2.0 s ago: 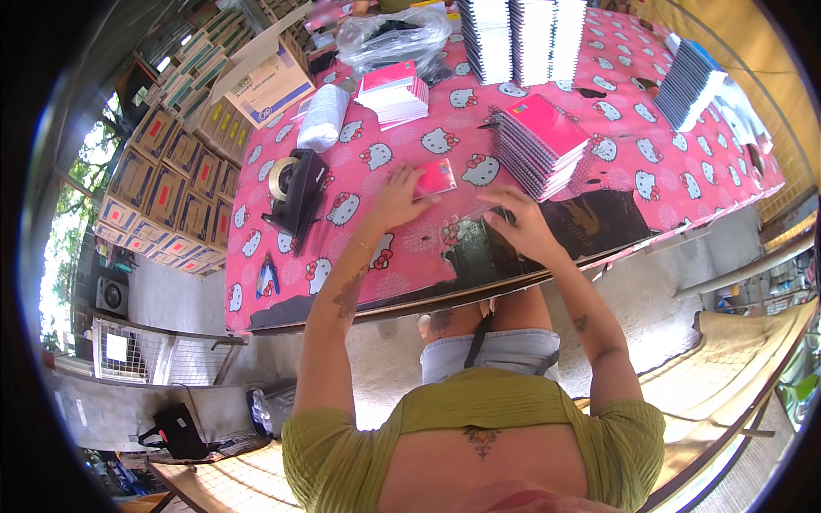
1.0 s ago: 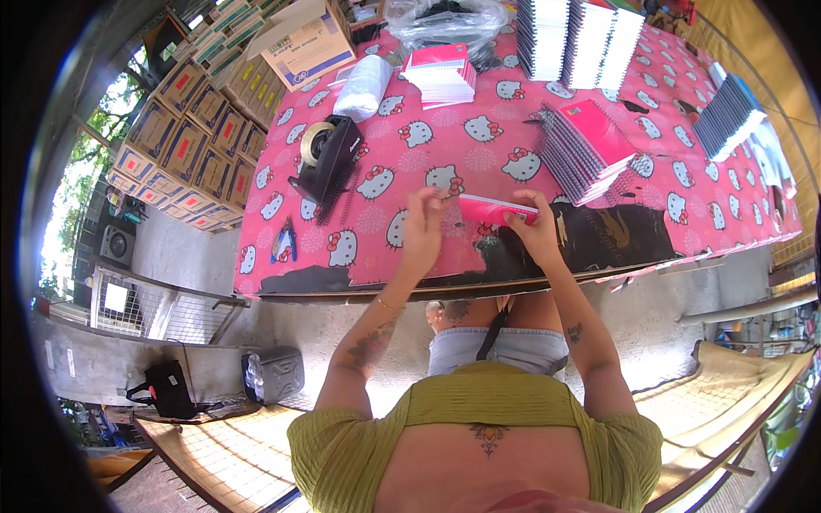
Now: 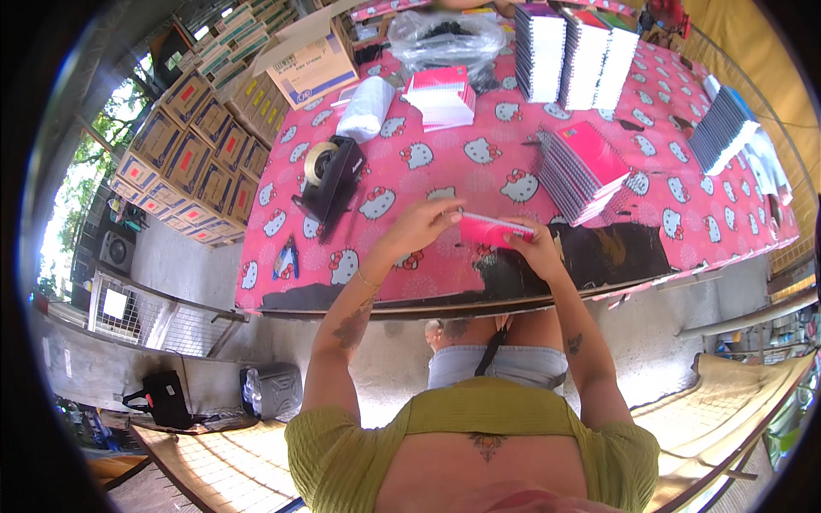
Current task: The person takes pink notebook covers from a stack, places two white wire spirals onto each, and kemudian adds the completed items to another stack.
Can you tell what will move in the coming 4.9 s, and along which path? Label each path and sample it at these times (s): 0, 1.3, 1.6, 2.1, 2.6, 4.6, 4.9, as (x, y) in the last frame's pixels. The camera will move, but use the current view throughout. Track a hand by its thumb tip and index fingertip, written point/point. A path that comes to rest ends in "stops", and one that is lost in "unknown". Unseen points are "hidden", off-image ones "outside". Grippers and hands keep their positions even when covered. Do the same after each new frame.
pink notebook: (495, 231) (511, 251) (516, 249) (520, 242) (528, 251) (590, 149) (594, 150)
left hand: (457, 220)/(459, 211) (509, 245)/(487, 191) (516, 262)/(501, 207) (528, 276)/(516, 224) (528, 257)/(529, 228) (575, 167)/(592, 161) (495, 114)/(487, 91)
right hand: (506, 236)/(500, 223) (510, 249)/(505, 232) (509, 253)/(504, 233) (517, 258)/(512, 242) (516, 255)/(516, 238) (614, 179)/(623, 159) (582, 179)/(588, 152)

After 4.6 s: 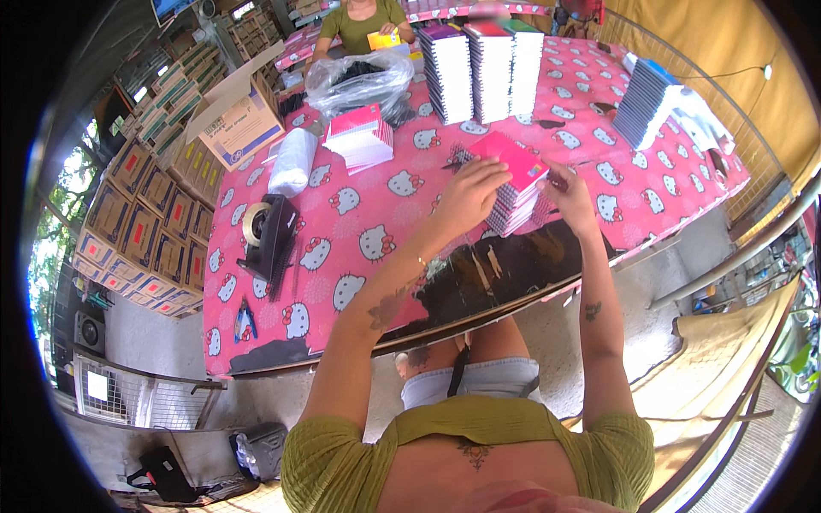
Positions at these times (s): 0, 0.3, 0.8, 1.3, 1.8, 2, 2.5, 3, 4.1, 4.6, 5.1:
stack of unbound pink notebooks: (355, 130) (355, 130) (359, 127) (345, 130) (344, 132) (343, 129) (338, 131) (324, 140) (372, 199) (373, 208) (373, 208)
pink notebook: hidden hidden hidden hidden hidden hidden hidden hidden hidden (369, 202) (433, 269)
left hand: (495, 182)/(511, 172) (411, 146)/(400, 125) (335, 126)/(333, 137) (332, 128)/(333, 135) (329, 132)/(330, 139) (326, 132)/(327, 138) (323, 134)/(324, 140) (312, 140)/(310, 146) (363, 210)/(348, 192) (376, 222)/(374, 213) (411, 264)/(405, 246)
right hand: (539, 184)/(546, 161) (500, 193)/(502, 165) (365, 155)/(388, 129) (368, 166)/(378, 136) (372, 173)/(378, 141) (368, 171)/(373, 138) (369, 166)/(376, 137) (365, 166)/(372, 142) (388, 205)/(397, 203) (412, 198)/(421, 178) (434, 270)/(437, 240)

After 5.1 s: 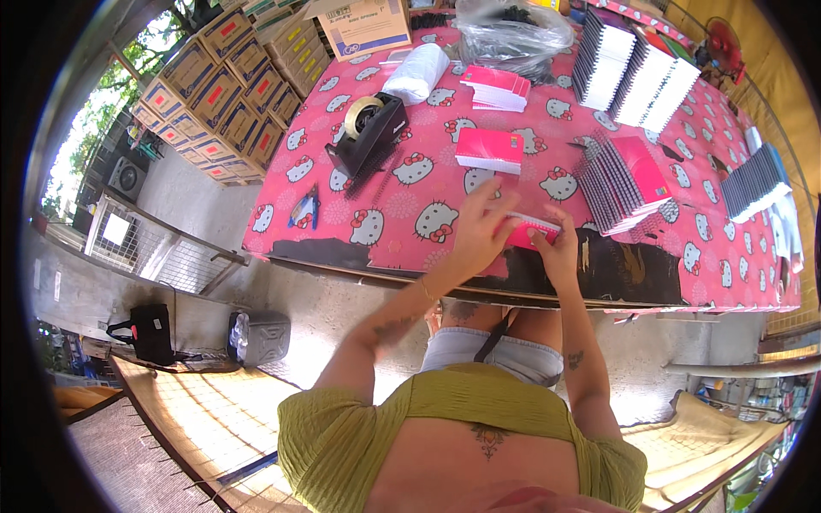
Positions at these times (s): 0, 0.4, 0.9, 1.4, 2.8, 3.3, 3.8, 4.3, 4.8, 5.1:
pink notebook: (527, 232) (527, 234) (533, 236) (533, 239) (540, 257) (532, 247) (516, 243) (518, 243) (533, 253) (541, 253)
left hand: (512, 219)/(513, 199) (398, 168)/(393, 158) (492, 216)/(493, 206) (504, 224)/(507, 210) (543, 261)/(534, 203) (530, 256)/(530, 223) (536, 284)/(532, 233) (540, 277)/(542, 235) (537, 246)/(541, 237) (534, 246)/(544, 236)
right hand: (526, 234)/(539, 207) (535, 241)/(538, 230) (537, 242)/(537, 228) (538, 246)/(538, 233) (528, 256)/(528, 242) (526, 252)/(525, 235) (523, 250)/(523, 231) (523, 249)/(526, 233) (555, 253)/(554, 245) (559, 245)/(561, 240)

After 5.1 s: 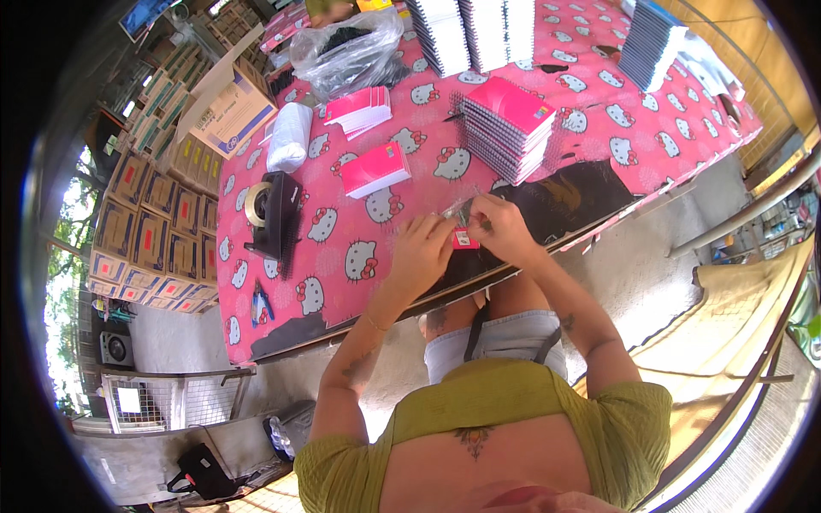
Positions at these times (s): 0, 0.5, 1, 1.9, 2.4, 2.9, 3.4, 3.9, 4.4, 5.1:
pink notebook: (459, 239) (508, 84) (506, 98) stops
pink notebook: hidden hidden (372, 164) (438, 214) (454, 215) (450, 223) (449, 222) (446, 226) (457, 229) (458, 235)
left hand: (451, 236)/(454, 221) (491, 66)/(486, 47) (406, 146)/(402, 134) (430, 221)/(411, 197) (315, 225)/(310, 221) (367, 226)/(364, 215) (397, 227)/(397, 219) (413, 225)/(409, 218) (429, 233)/(424, 211) (429, 228)/(432, 212)
right hand: (473, 222)/(472, 216) (530, 95)/(527, 66) (509, 129)/(509, 106) (456, 221)/(458, 205) (465, 221)/(460, 206) (459, 225)/(454, 212) (458, 226)/(452, 214) (459, 229)/(453, 218) (464, 228)/(459, 217) (468, 232)/(461, 219)

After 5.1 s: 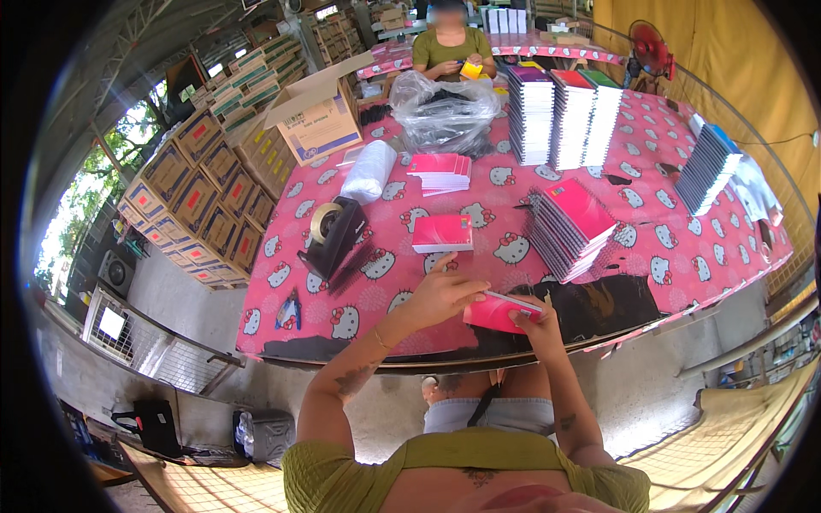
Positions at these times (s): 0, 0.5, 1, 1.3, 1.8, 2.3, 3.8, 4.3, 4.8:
pink notebook: (503, 313) (501, 317) (502, 317) (499, 318) (503, 309) (507, 309) (485, 305) (498, 309) (496, 311)
left hand: (480, 300)/(488, 287) (479, 302)/(484, 292) (485, 307)/(483, 299) (483, 309)/(481, 298) (496, 325)/(481, 277) (505, 317)/(493, 272) (511, 339)/(501, 293) (500, 305)/(501, 294) (498, 306)/(494, 296)
right hand: (511, 313)/(509, 300) (511, 318)/(509, 305) (511, 319)/(507, 305) (509, 319)/(505, 305) (501, 311)/(499, 298) (503, 310)/(500, 298) (494, 310)/(491, 295) (494, 308)/(495, 290) (518, 305)/(515, 298)

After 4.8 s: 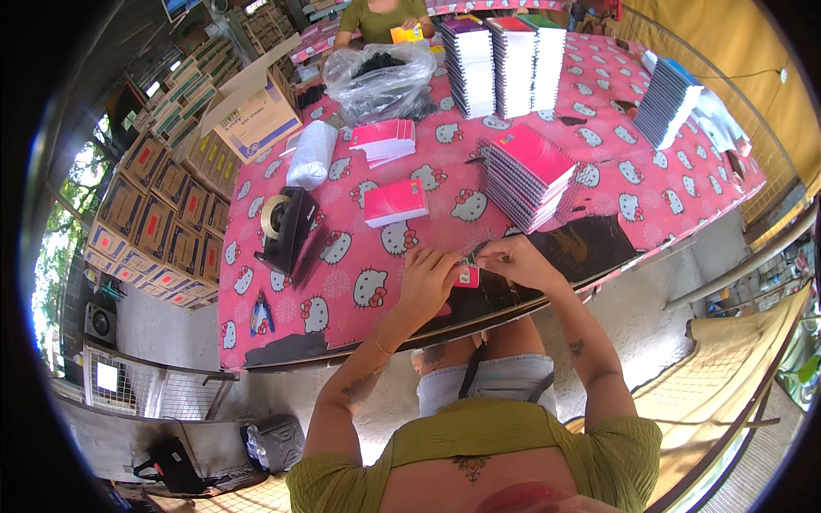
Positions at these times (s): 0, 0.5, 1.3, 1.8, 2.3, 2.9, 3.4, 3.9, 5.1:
pink notebook: (462, 276) (459, 278) (531, 154) stops
pink notebook: hidden hidden hidden hidden (396, 198) (464, 268) (458, 267) (458, 270) (475, 279)
left hand: (463, 270)/(457, 260) (461, 269)/(455, 258) (461, 175)/(468, 161) (520, 177)/(532, 167) (399, 227)/(408, 211) (331, 251)/(328, 248) (412, 267)/(409, 256) (416, 269)/(416, 255) (468, 279)/(447, 233)
right hand: (483, 265)/(480, 259) (479, 265)/(479, 263) (581, 177)/(595, 154) (569, 173)/(572, 152) (523, 249)/(519, 237) (475, 265)/(473, 248) (466, 269)/(462, 257) (466, 273)/(460, 262) (478, 279)/(474, 265)

